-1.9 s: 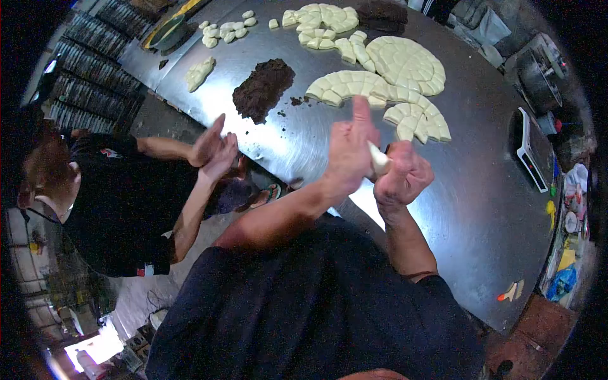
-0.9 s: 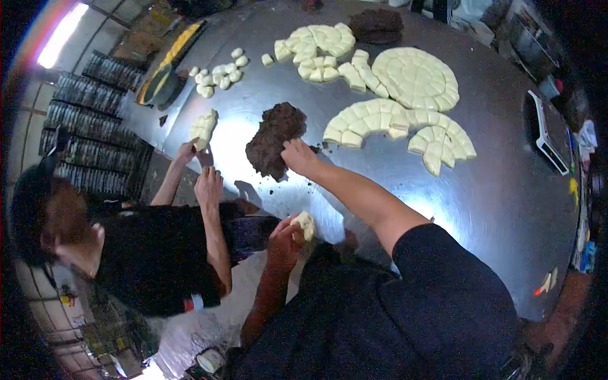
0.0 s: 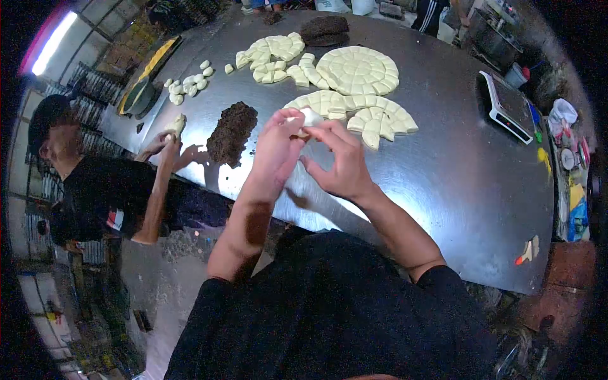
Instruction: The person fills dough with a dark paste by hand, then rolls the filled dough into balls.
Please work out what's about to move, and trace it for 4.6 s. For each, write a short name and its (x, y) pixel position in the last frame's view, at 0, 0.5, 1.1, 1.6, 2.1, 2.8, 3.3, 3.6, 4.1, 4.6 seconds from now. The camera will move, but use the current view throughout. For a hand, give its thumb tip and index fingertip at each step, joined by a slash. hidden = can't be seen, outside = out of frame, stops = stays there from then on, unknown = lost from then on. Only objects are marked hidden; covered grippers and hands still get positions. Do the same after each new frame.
pale dough piece: (309, 119) (321, 103) (358, 122) (343, 122) (324, 189) (314, 181) (214, 103) hidden hidden hidden
pale dough piece: (371, 140) (371, 140) (371, 140) (371, 140) (371, 140) (371, 140) (371, 140) (371, 140) (365, 148) (378, 120)
left hand: (298, 116)/(304, 111) (309, 101)/(318, 91) (335, 122)/(348, 135) (336, 129)/(344, 133) (325, 184)/(318, 193) (253, 211)/(258, 216) (261, 196)/(268, 204) (260, 207)/(261, 210) (317, 182)/(319, 184) (370, 107)/(372, 128)
right hand: (307, 152)/(315, 131) (335, 134)/(342, 123) (352, 143)/(360, 133) (346, 165)/(344, 148) (366, 184)/(362, 178) (310, 187)/(313, 182) (239, 108)/(242, 103) (312, 186)/(310, 181) (365, 147)/(368, 147) (397, 95)/(387, 111)

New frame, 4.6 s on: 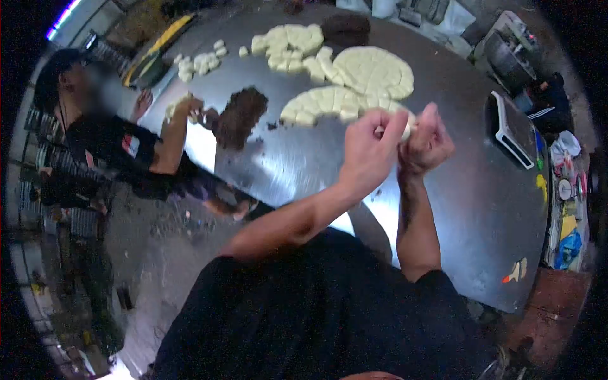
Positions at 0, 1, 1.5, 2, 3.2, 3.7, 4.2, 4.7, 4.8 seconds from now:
pale dough piece: (404, 127) (235, 197) (254, 130) (320, 122) (345, 105) (338, 137) (308, 185) (323, 187) (318, 181)
left hand: (399, 114)/(396, 135) (235, 205)/(234, 199) (243, 125)/(254, 121) (313, 123)/(315, 113) (328, 105)/(333, 117) (324, 142)/(331, 135) (339, 195)/(340, 194) (300, 171)/(302, 182) (283, 172)/(289, 184)
right hand: (426, 107)/(413, 120) (251, 125)/(251, 123) (275, 146)/(265, 135) (318, 149)/(329, 139) (346, 132)/(354, 117) (356, 186)/(353, 177) (341, 204)/(345, 206) (306, 123)/(319, 94) (296, 174)/(297, 154)

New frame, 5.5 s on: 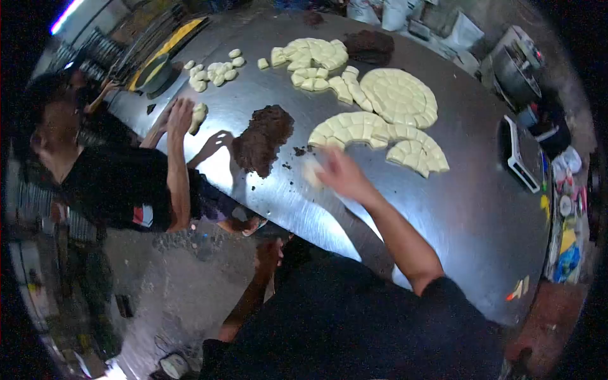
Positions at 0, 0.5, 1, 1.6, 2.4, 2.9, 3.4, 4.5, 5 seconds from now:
pale dough piece: (440, 164) (440, 164) (444, 174) (423, 191) (262, 227) (276, 202) (338, 169) (400, 161) (418, 159)
left hand: (276, 240)/(279, 248) (279, 247)/(282, 253) (333, 238)/(331, 242) (426, 189)/(421, 196) (260, 223)/(260, 219) (270, 195)/(277, 193) (332, 169)/(337, 171) (394, 157)/(403, 151) (414, 172)/(414, 174)
right hand: (318, 174)/(322, 152) (425, 168)/(426, 160) (447, 179)/(449, 175) (443, 172)/(438, 181) (283, 133)/(282, 121) (288, 138)/(292, 139) (354, 198)/(348, 178) (404, 186)/(416, 172) (421, 191)/(431, 190)

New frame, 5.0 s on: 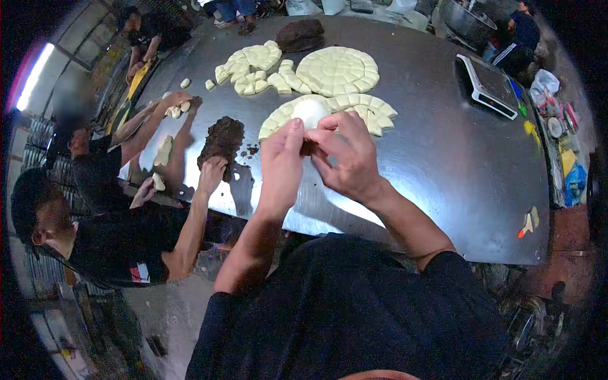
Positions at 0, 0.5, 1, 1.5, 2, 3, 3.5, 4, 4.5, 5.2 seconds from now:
pale dough piece: (310, 113) (304, 162) (319, 195) (314, 198) hidden hidden hidden hidden hidden hidden
pale dough piece: hidden hidden hidden hidden hidden (337, 161) (256, 171) (197, 213) (209, 188) (300, 140)
left hand: (304, 125)/(314, 128) (294, 167)/(292, 158) (316, 195)/(310, 204) (247, 231)/(262, 241) (238, 219)/(255, 225) (342, 160)/(341, 152) (229, 160)/(247, 166) (236, 234)/(234, 230) (223, 203)/(224, 197) (293, 143)/(297, 131)
right hand: (316, 139)/(317, 134) (345, 186)/(341, 178) (322, 142)/(319, 116) (311, 196)/(310, 187) (246, 144)/(245, 138) (347, 148)/(348, 158) (262, 185)/(268, 185) (224, 181)/(222, 175) (228, 169)/(222, 166) (308, 144)/(315, 135)

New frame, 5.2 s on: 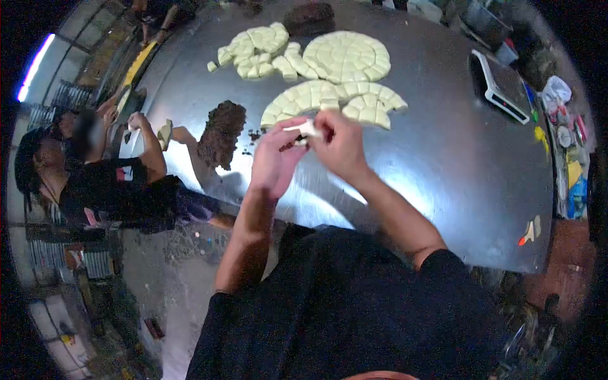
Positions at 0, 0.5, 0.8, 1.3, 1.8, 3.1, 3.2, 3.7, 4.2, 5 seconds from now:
pale dough piece: (304, 131) (314, 112) (334, 106) (330, 105) (322, 189) (183, 93) stops
pale dough piece: (399, 104) (399, 104) (399, 104) (399, 104) (399, 104) (399, 104) (399, 104) (388, 151) (357, 113) (243, 217)
left hand: (296, 134)/(302, 122) (312, 112)/(311, 98) (324, 121)/(338, 122) (324, 127)/(332, 122) (320, 187)/(315, 190) (245, 212)/(250, 219) (241, 215)/(248, 222) (292, 193)/(293, 200) (343, 103)/(350, 130) (240, 222)/(239, 225)
right hand: (313, 136)/(321, 127) (331, 146)/(335, 141) (341, 135)/(344, 130) (332, 165)/(321, 146) (339, 167)/(331, 163) (314, 120)/(315, 113) (372, 112)/(372, 103) (391, 140)/(392, 144) (368, 105)/(361, 125) (228, 146)/(226, 145)

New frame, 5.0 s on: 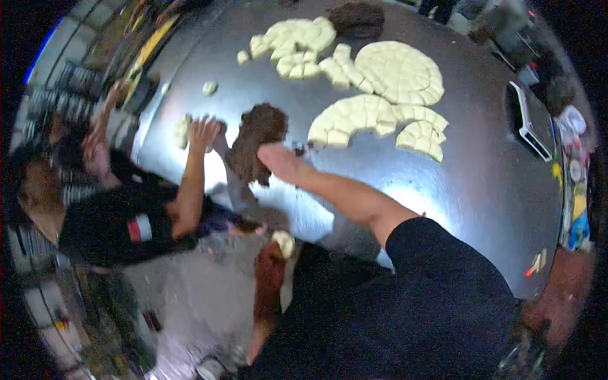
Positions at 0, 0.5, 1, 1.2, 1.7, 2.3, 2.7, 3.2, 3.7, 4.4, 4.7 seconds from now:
pale dough piece: (283, 244) (278, 211) (382, 194) (395, 197) (393, 176) (418, 166) (446, 174) (421, 178) (374, 215) (373, 218) (381, 226)
left hand: (282, 251)/(280, 253) (265, 207)/(274, 201) (371, 194)/(379, 183) (374, 186)/(383, 176) (374, 166)/(370, 146) (400, 167)/(408, 168) (433, 173)/(437, 185) (411, 187)/(411, 185) (371, 212)/(359, 217) (283, 248)/(294, 255) (262, 173)/(275, 180)
right hand: (268, 161)/(266, 158) (296, 171)/(286, 161) (386, 202)/(390, 187) (398, 220)/(403, 203) (405, 216)/(418, 201) (410, 188)/(419, 180) (433, 199)/(446, 196) (434, 228)/(434, 220) (418, 201)/(414, 191) (370, 207)/(371, 194) (378, 232)/(374, 211)

